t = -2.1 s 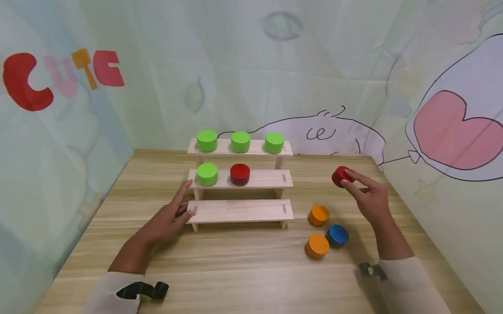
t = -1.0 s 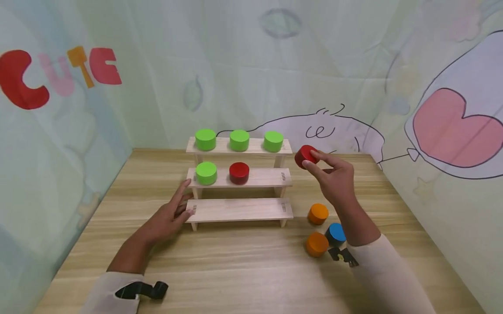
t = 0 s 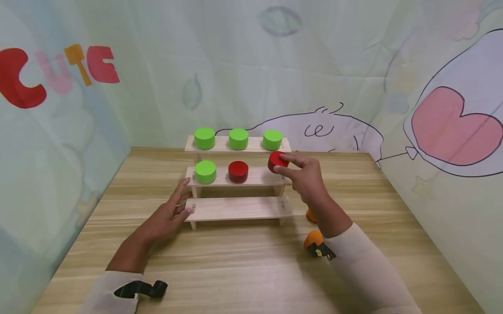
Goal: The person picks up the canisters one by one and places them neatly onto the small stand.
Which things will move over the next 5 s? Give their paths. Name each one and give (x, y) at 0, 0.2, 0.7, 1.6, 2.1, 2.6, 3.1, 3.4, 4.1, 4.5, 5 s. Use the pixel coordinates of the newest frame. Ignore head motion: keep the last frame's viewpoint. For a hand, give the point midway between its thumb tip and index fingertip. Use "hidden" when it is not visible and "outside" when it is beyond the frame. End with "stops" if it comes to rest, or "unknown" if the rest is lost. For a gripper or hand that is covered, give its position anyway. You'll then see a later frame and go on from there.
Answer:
red round canister: (277, 161) (274, 166) stops
right hand: (267, 161) (264, 165) (261, 169) (263, 172) (278, 171) (299, 180) (302, 191) (305, 194) (311, 204) (309, 207) (307, 208)

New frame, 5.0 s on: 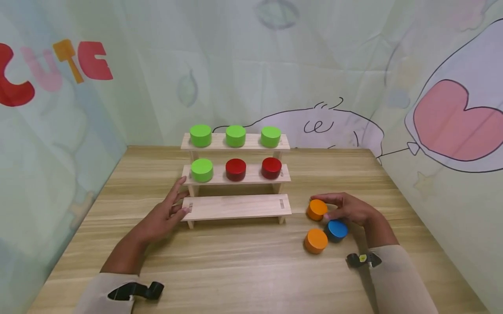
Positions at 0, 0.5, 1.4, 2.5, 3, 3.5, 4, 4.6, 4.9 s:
orange round canister: (317, 209) (317, 210) (324, 194) (320, 183) (305, 179) (267, 178) (223, 190) (205, 201) (203, 202)
right hand: (306, 207) (306, 207) (313, 193) (311, 181) (295, 176) (258, 175) (214, 188) (194, 200) (193, 201)

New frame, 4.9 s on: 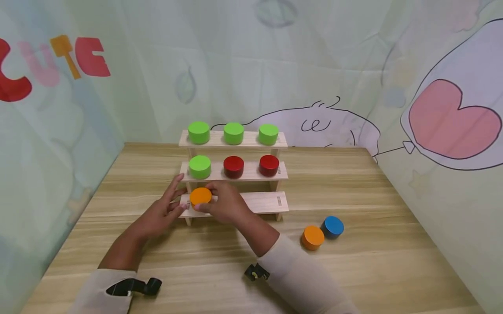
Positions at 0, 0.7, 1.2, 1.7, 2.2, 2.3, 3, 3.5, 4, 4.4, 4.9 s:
right hand: (191, 198) (190, 199) (196, 201) (211, 208) (235, 214) (241, 215) (275, 214) (295, 217) (300, 224) (300, 231) (301, 235)

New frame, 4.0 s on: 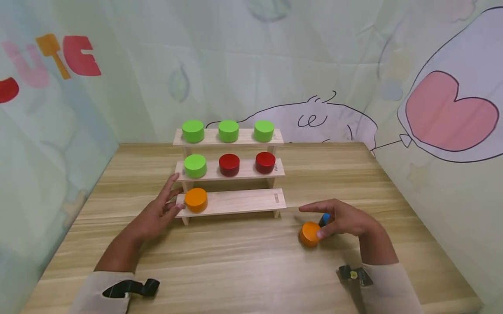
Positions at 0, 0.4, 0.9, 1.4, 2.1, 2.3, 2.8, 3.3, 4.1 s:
orange round canister: (310, 234) (310, 234) (310, 233) (310, 233) (309, 230) (308, 226) (306, 219) (304, 214) (297, 204)
right hand: (298, 221) (298, 228) (299, 232) (299, 234) (297, 229) (296, 224) (295, 217) (294, 211) (287, 202)

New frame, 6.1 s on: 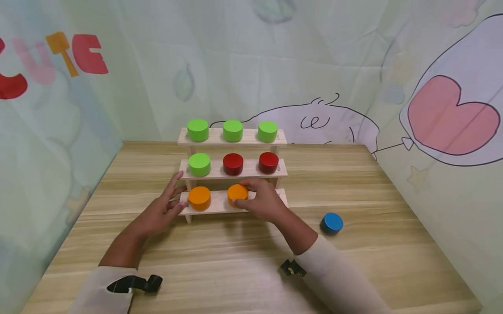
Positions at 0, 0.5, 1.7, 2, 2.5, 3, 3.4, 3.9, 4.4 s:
right hand: (226, 193) (223, 193) (234, 200) (248, 200) (274, 200) (299, 206) (315, 208) (325, 212) (322, 220)

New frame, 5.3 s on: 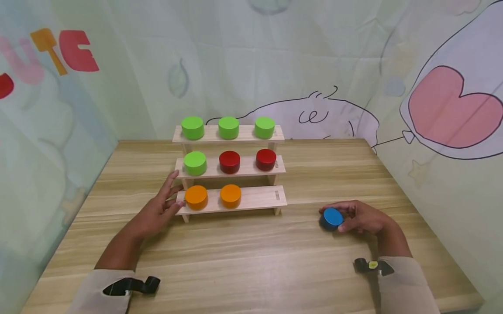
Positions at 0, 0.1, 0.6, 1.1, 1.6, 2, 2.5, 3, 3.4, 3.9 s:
blue round canister: (331, 218) (331, 218) (330, 213) (327, 207) (319, 201) (305, 198) (283, 195) (272, 195) (267, 196) (266, 196)
right hand: (319, 218) (319, 217) (319, 210) (316, 205) (309, 197) (293, 196) (272, 193) (261, 193) (256, 194) (255, 194)

